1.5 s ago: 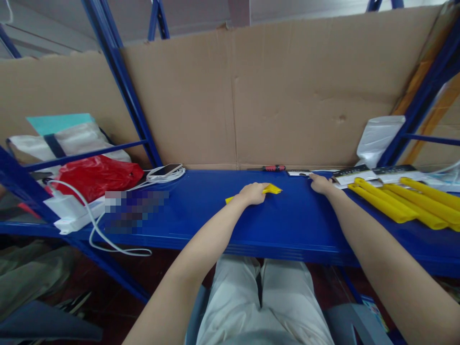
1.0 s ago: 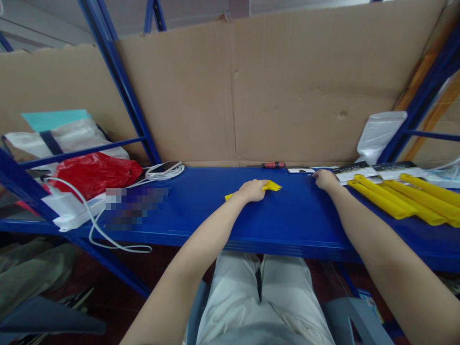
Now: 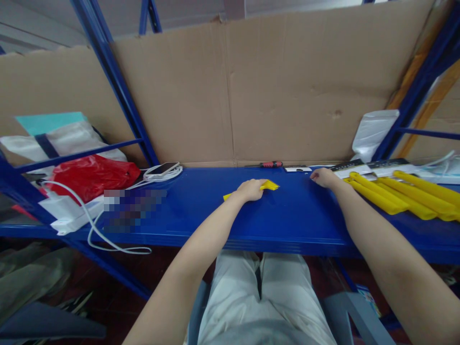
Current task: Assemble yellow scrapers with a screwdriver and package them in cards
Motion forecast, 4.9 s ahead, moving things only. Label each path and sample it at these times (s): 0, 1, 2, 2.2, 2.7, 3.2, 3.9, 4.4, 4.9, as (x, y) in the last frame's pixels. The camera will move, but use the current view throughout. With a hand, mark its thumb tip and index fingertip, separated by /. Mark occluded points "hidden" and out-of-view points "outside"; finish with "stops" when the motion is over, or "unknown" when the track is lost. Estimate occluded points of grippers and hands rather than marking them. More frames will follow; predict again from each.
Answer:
yellow scraper: (252, 189) (252, 189) (246, 178) (250, 184) stops
left hand: (262, 189)/(268, 180) (263, 189)/(268, 180) (256, 170)/(259, 168) (260, 176)/(259, 173) (263, 178)/(263, 174) (263, 178)/(262, 174) (256, 176)/(256, 173) stops
right hand: (315, 178)/(309, 179) (298, 178)/(294, 180) (284, 168)/(281, 168) (277, 168)/(274, 167) (268, 172)/(270, 171) (267, 172)/(270, 172) (279, 168)/(277, 166) (271, 172)/(271, 163) (272, 169)/(276, 161)

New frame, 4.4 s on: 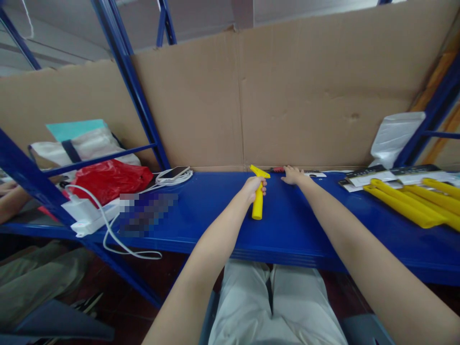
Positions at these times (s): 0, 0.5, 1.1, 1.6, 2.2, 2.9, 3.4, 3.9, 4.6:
red and black screwdriver: (277, 170) (278, 170) (280, 175) (284, 181) (304, 168) (305, 165) (305, 165) (299, 166) (296, 168)
right hand: (281, 177)/(281, 167) (283, 173)/(287, 165) (287, 178)/(287, 172) (297, 185)/(295, 181) (311, 158)/(314, 161) (323, 142)/(325, 153) (322, 143)/(323, 152) (312, 152)/(310, 152) (311, 149)/(315, 159)

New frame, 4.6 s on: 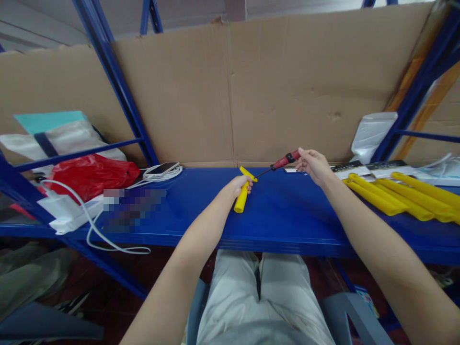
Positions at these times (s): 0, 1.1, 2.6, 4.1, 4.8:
left hand: (254, 179)/(255, 178) (254, 170)/(255, 173) (254, 177)/(254, 174) stops
right hand: (296, 145)/(300, 155) (301, 144)/(302, 152) (307, 140)/(309, 150) (302, 143)/(304, 151) (300, 145)/(305, 152)

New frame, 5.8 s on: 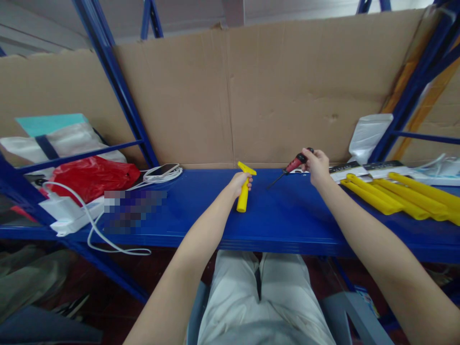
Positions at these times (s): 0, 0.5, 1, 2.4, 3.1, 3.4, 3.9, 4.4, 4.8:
yellow scraper: (244, 187) (246, 187) (247, 187) (252, 187) (253, 187) (253, 187) (255, 188) stops
red and black screwdriver: (292, 166) (263, 179) stops
left hand: (251, 177)/(252, 174) (253, 177)/(253, 173) (254, 177)/(254, 174) (259, 181)/(265, 173) (260, 181)/(265, 173) (260, 181)/(265, 173) (261, 183)/(267, 174) (266, 185)/(272, 175) (266, 185)/(274, 176)
right hand: (300, 147)/(309, 154) (272, 177)/(278, 176) (267, 184)/(268, 182) (303, 180)/(303, 168) (310, 180)/(303, 174) (303, 180)/(301, 180) (285, 173)/(286, 175) (274, 174)/(275, 177) (274, 174)/(275, 177)

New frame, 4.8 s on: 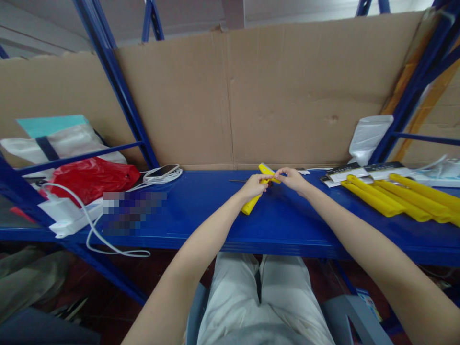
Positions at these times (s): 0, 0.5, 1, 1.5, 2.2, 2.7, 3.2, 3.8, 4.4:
yellow scraper: (258, 189) (258, 188) (259, 186) (263, 177) (251, 185) (250, 186) (251, 186) (254, 187) (260, 188)
left hand: (266, 186)/(274, 177) (266, 186)/(273, 177) (266, 182)/(272, 172) (260, 187)/(273, 171) (253, 187)/(257, 167) (254, 189)/(253, 168) (254, 189)/(253, 168) (259, 189)/(259, 167) (268, 189)/(267, 167)
right hand: (274, 176)/(275, 178) (273, 175)/(276, 172) (274, 172)/(274, 172) (274, 171)/(277, 175) (307, 178)/(303, 171) (302, 179)/(300, 173) (304, 178)/(301, 177) (302, 180)/(298, 183) (299, 181)/(295, 183)

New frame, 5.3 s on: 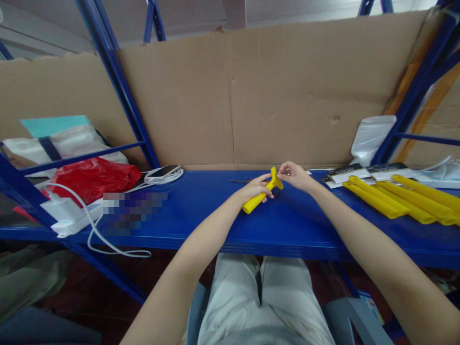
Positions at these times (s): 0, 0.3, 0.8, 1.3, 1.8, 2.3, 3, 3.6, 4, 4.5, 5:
yellow scraper: (263, 193) (263, 192) (254, 183) (251, 183) (251, 184) (252, 187) stops
red and black screwdriver: (241, 181) (241, 181) (241, 181) (257, 177) (278, 172) (287, 162) stops
left hand: (272, 195)/(274, 172) (271, 194)/(275, 172) (260, 180)/(253, 164) (258, 179)/(247, 166) (257, 181)/(247, 167) (258, 184)/(250, 171) (258, 185)/(254, 173) stops

